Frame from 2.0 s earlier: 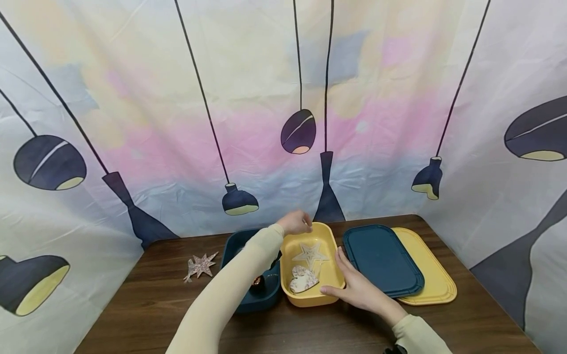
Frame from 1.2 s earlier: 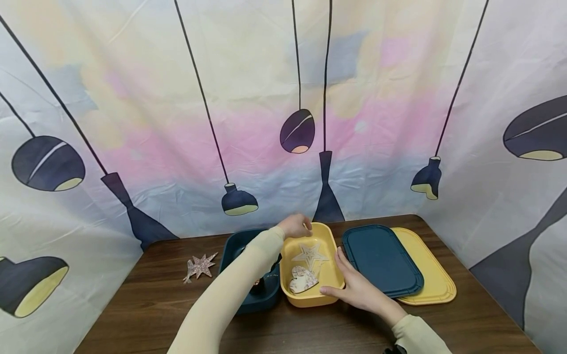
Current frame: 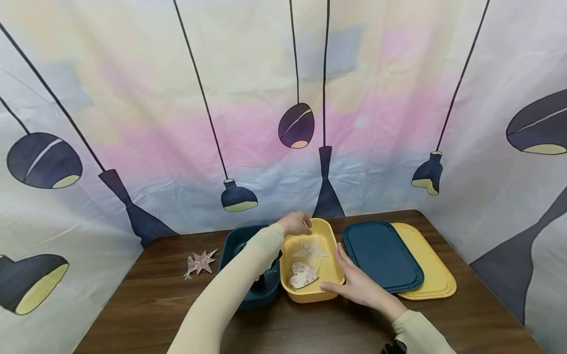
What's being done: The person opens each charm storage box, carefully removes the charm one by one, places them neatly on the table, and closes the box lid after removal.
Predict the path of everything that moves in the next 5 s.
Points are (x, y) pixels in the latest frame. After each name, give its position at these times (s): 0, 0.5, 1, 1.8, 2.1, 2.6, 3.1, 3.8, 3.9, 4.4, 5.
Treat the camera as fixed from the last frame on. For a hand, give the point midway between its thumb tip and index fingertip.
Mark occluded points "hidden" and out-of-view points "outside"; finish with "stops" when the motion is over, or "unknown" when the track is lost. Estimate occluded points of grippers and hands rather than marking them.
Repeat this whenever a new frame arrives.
white star ornament: (309, 253) (309, 253) (309, 253) (309, 253) (309, 253) (309, 253) (315, 249) (315, 247) (313, 245) (310, 232) (299, 220)
left hand: (305, 231) (305, 244) (302, 259) (306, 264) (302, 264) (300, 262) (297, 262) (293, 244) (291, 241) (289, 232) (275, 221)

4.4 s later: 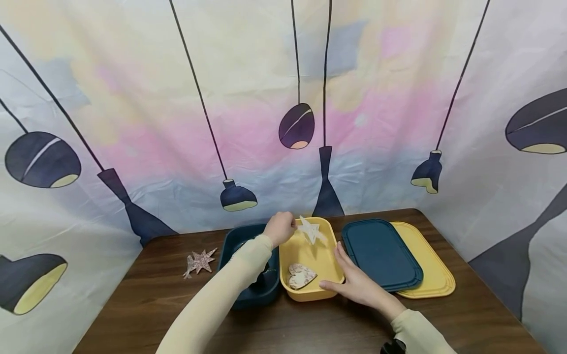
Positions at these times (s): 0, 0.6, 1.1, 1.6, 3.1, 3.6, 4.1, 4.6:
white star ornament: (310, 231) (299, 219) (276, 212) (243, 212) (176, 255) (175, 265) (177, 271) (177, 275)
left hand: (289, 231) (275, 221) (250, 214) (217, 218) (144, 271) (145, 278) (148, 283) (149, 294)

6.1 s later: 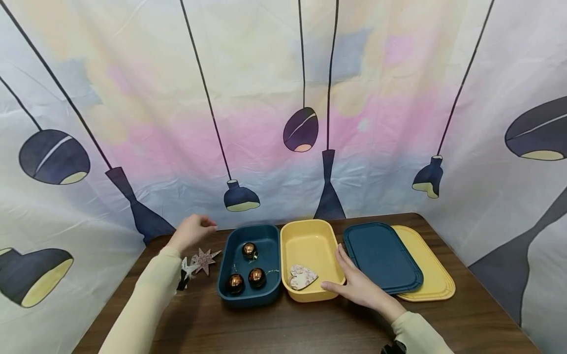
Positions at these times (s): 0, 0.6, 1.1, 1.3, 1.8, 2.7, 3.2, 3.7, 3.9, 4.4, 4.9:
patterned white heart ornament: (302, 277) (302, 277) (302, 277) (302, 277) (302, 277) (306, 278) (307, 278) (308, 276) (311, 276) (314, 270) (309, 247)
left hand: (210, 228) (252, 202) (282, 205) (289, 213) (304, 244) (302, 282) (298, 278) (294, 281) (299, 282) (302, 278) (299, 253)

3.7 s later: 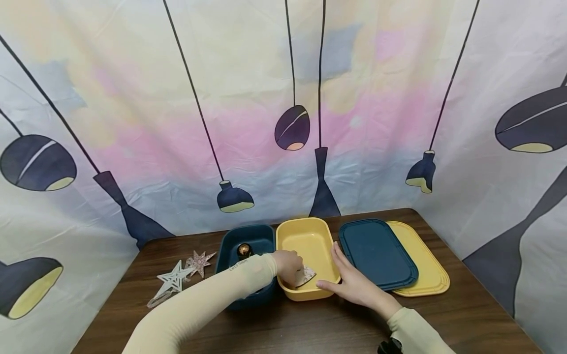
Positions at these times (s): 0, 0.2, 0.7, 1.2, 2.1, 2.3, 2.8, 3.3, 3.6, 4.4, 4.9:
patterned white heart ornament: (304, 275) (307, 275) (309, 269) (304, 246) (274, 234) (267, 232) (243, 232) (213, 236) (199, 240) (173, 263) (183, 275)
left hand: (290, 281) (295, 282) (297, 277) (294, 252) (265, 237) (258, 236) (234, 235) (205, 240) (193, 244) (165, 268) (173, 280)

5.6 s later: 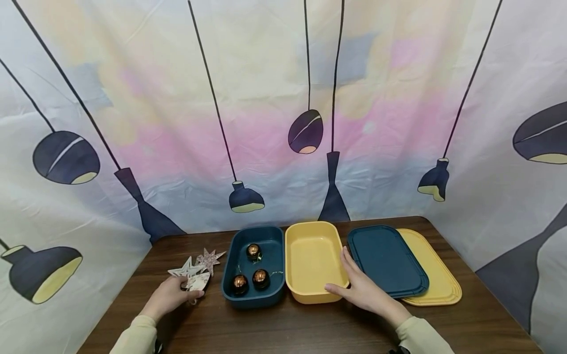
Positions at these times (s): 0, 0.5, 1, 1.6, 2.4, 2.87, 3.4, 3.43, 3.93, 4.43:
left hand: (189, 288) (186, 298) (187, 287) (203, 247) (240, 217) (250, 226) (253, 234) (253, 234) (252, 243) (252, 245)

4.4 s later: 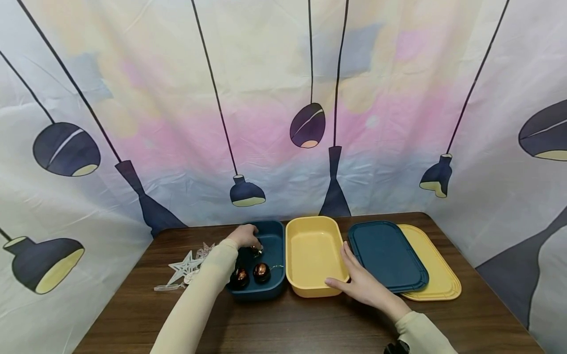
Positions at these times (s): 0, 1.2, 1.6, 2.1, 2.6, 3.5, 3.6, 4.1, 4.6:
shiny bronze ball ornament: (255, 246) (260, 237) (265, 234) (272, 230) (276, 231) (282, 231) (283, 231) (283, 231) (274, 225)
left hand: (253, 240) (257, 240) (264, 239) (270, 240) (272, 242) (278, 244) (279, 244) (279, 242) (275, 231)

